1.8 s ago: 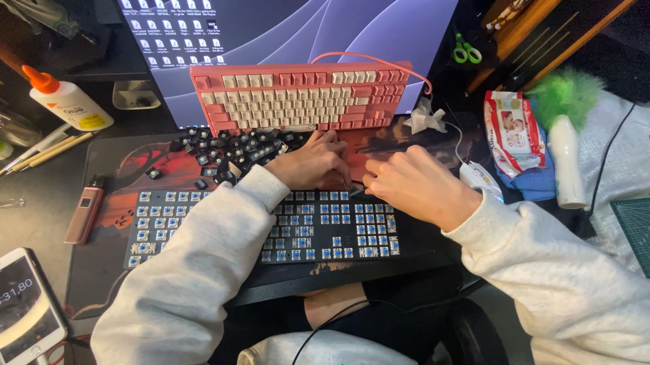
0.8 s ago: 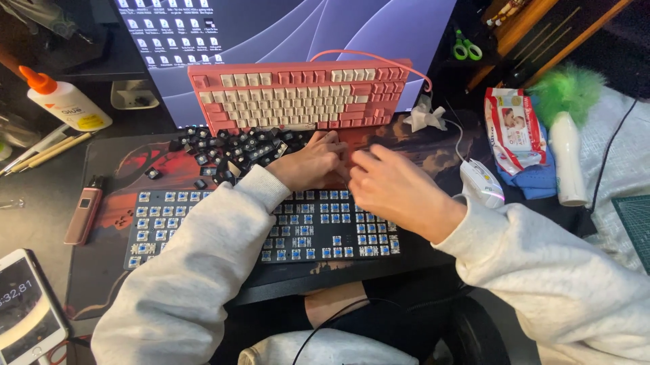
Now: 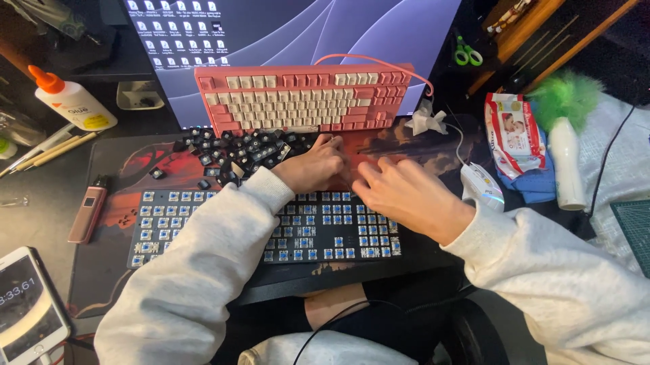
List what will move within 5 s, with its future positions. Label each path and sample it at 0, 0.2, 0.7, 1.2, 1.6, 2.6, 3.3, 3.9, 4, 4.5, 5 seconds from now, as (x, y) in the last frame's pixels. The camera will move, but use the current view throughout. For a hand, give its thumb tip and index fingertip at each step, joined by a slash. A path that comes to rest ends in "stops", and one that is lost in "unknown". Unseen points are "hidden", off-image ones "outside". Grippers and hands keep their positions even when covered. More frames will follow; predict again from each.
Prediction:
right hand: (385, 186)/(375, 183) (380, 187)/(380, 188) (379, 181)/(380, 183) (382, 183)/(382, 181) (386, 183)/(379, 179) (376, 187)/(365, 187) (378, 186)/(385, 186) (378, 186)/(374, 187) (371, 186)/(368, 187) (374, 184)/(374, 183) (377, 186)/(385, 183)

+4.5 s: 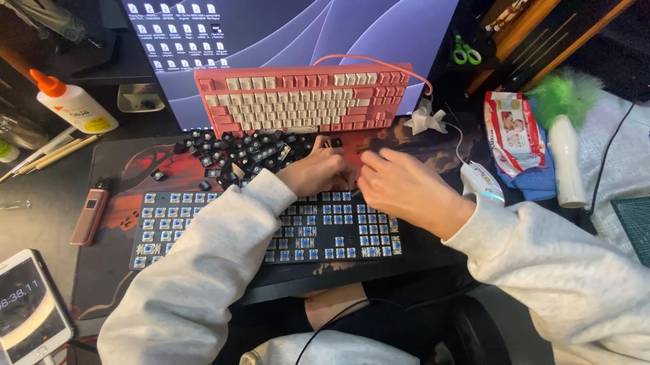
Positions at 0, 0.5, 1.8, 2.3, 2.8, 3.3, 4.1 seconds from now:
right hand: (374, 185)/(375, 183) (378, 186)/(386, 183) (354, 181)/(349, 165) (395, 189)/(378, 187) (374, 182)/(373, 180) (377, 184)/(374, 179) (365, 198)/(363, 193)

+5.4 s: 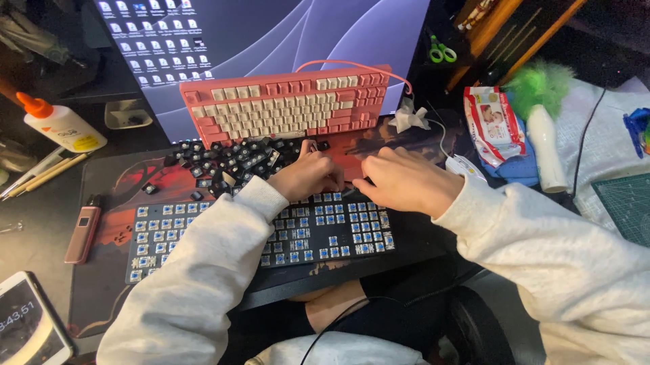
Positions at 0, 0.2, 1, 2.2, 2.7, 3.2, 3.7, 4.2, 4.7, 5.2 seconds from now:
black-handled screwdriver: (349, 190) (348, 188) (353, 175) (359, 175) (359, 174) (364, 170) (381, 162) (407, 195) (360, 253) (321, 301)
left hand: (341, 194)/(337, 190) (340, 195)/(336, 190) (338, 194)/(332, 188) (338, 193)/(333, 190) (339, 192)/(335, 190) (340, 194)/(336, 191) (341, 197)/(336, 191) (340, 194)/(337, 190) (340, 182)/(338, 178) (220, 242)/(217, 226)
right hand: (355, 174)/(388, 189) (354, 183)/(376, 182) (341, 179)/(346, 170) (353, 180)/(346, 166) (350, 179)/(340, 163) (362, 171)/(354, 155) (386, 155)/(379, 147) (391, 198)/(378, 191) (309, 276)/(306, 280) (324, 273)/(327, 280)

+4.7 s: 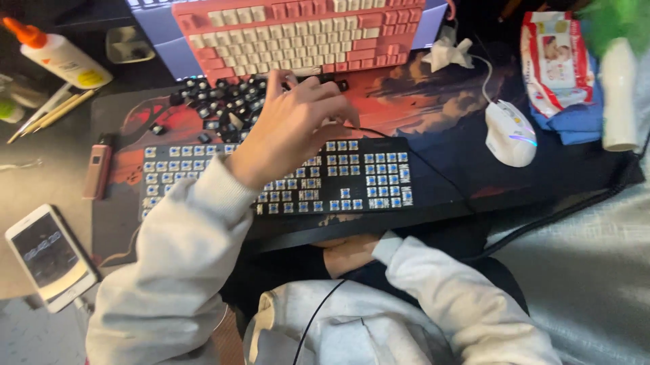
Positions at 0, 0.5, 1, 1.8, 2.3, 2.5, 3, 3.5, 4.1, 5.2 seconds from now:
black-handled screwdriver: (373, 210) (330, 254) (297, 288) (139, 157) (351, 146) (457, 152) (473, 171) (503, 171) (433, 138) (434, 201)
black keyboard with exposed blue switches: (276, 179) (276, 179) (276, 179) (276, 179) (276, 179) (276, 179) (276, 179) (276, 179) (302, 186) (301, 197)
left hand: (354, 129)/(352, 125) (220, 190)/(216, 173) (108, 228)/(120, 205) (139, 243)/(160, 241) (142, 238)/(165, 237) (180, 240)/(195, 229) (352, 230)/(348, 224) (347, 202)/(346, 197) (354, 215)/(349, 218) (361, 219)/(352, 229)
right hand: (322, 228)/(320, 231) (341, 225)/(343, 232) (297, 299)/(286, 291) (137, 163)/(143, 162) (336, 163)/(309, 147) (436, 167)/(431, 153) (463, 178)/(452, 164) (489, 173)/(476, 160) (437, 161)/(434, 145) (450, 213)/(439, 194)

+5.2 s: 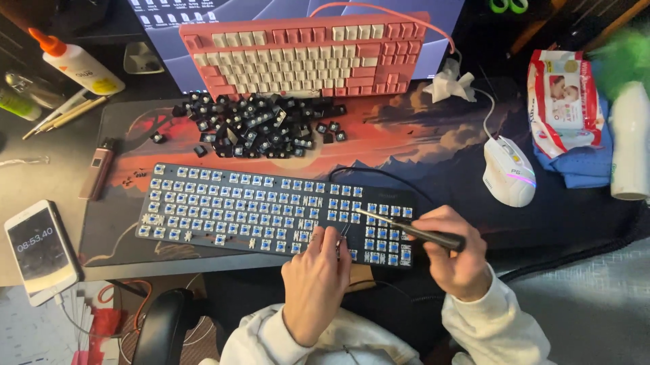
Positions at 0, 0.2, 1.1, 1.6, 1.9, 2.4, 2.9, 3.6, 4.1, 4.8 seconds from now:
black-handled screwdriver: (414, 231) (400, 227) (366, 210) (348, 221) (348, 212) hidden hidden hidden hidden (351, 213)
left hand: (344, 241)/(333, 250) (345, 240)/(336, 247) (345, 239)/(339, 241) (349, 241)/(341, 210) (344, 241)/(338, 231) (344, 238)/(337, 234) stops
right hand: (428, 245)/(421, 224) (406, 237)/(398, 219) (354, 221)/(366, 206) (351, 233)/(354, 224) (356, 209)/(368, 212) (375, 212)/(361, 220) (365, 216)/(311, 187) (371, 220)/(310, 184) (382, 218)/(311, 184) (348, 210)/(340, 183)

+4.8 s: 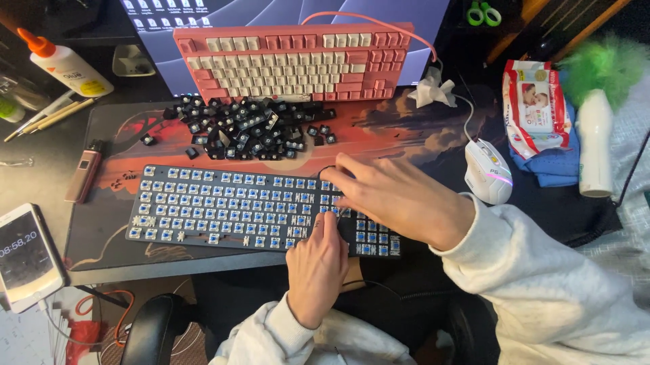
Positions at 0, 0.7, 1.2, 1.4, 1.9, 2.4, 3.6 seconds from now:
black-handled screwdriver: (342, 208) (342, 208) (350, 194) (345, 203) (343, 206) (352, 190) (455, 184)
left hand: (338, 238)/(332, 233) (337, 237)/(332, 235) (336, 236)/(332, 235) (336, 236)/(332, 235) (337, 237)/(332, 236) (336, 231)/(330, 235) (111, 194)/(104, 193)
right hand: (339, 205)/(332, 179) (371, 189)/(330, 186) (358, 196)/(312, 161) (339, 190)/(324, 167) (348, 204)/(297, 171) (347, 194)/(316, 161) (466, 174)/(469, 165)

